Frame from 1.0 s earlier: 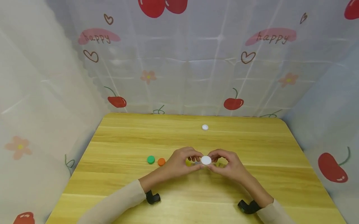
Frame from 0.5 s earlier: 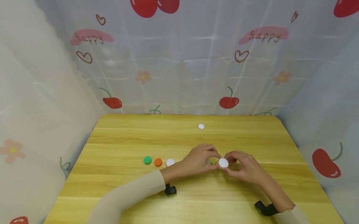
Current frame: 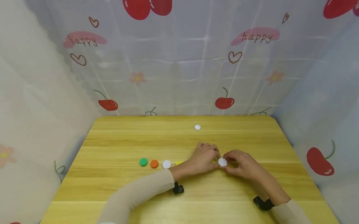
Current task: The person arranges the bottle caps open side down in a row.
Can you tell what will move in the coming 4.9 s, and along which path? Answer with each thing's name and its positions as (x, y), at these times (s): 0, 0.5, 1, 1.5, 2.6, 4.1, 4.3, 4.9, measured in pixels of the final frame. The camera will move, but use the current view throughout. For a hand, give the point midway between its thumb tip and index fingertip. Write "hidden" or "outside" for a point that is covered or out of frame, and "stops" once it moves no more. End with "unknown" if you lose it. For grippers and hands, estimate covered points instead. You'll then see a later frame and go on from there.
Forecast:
white bottle cap with printed top: (197, 127) (197, 127) (197, 127) (197, 127) (198, 130) (193, 149) (193, 151) (191, 154)
left hand: (223, 163) (223, 164) (220, 159) (197, 127) (199, 131) (192, 150) (191, 153) (190, 155)
right hand: (224, 164) (225, 164) (219, 159) (204, 132) (200, 131) (197, 151) (196, 152) (195, 156)

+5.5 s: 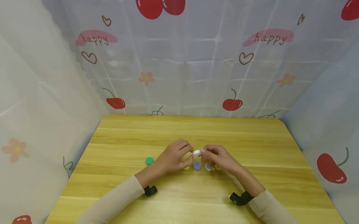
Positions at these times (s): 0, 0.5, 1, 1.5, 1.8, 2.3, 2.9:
white bottle cap with printed top: (197, 152) (197, 156) (204, 155) (206, 154) (216, 158) (238, 163) (243, 166)
left hand: (195, 155) (197, 157) (202, 158) (205, 157) (216, 160) (238, 163) (242, 166)
right hand: (203, 154) (201, 157) (206, 157) (209, 157) (218, 161) (239, 164) (244, 167)

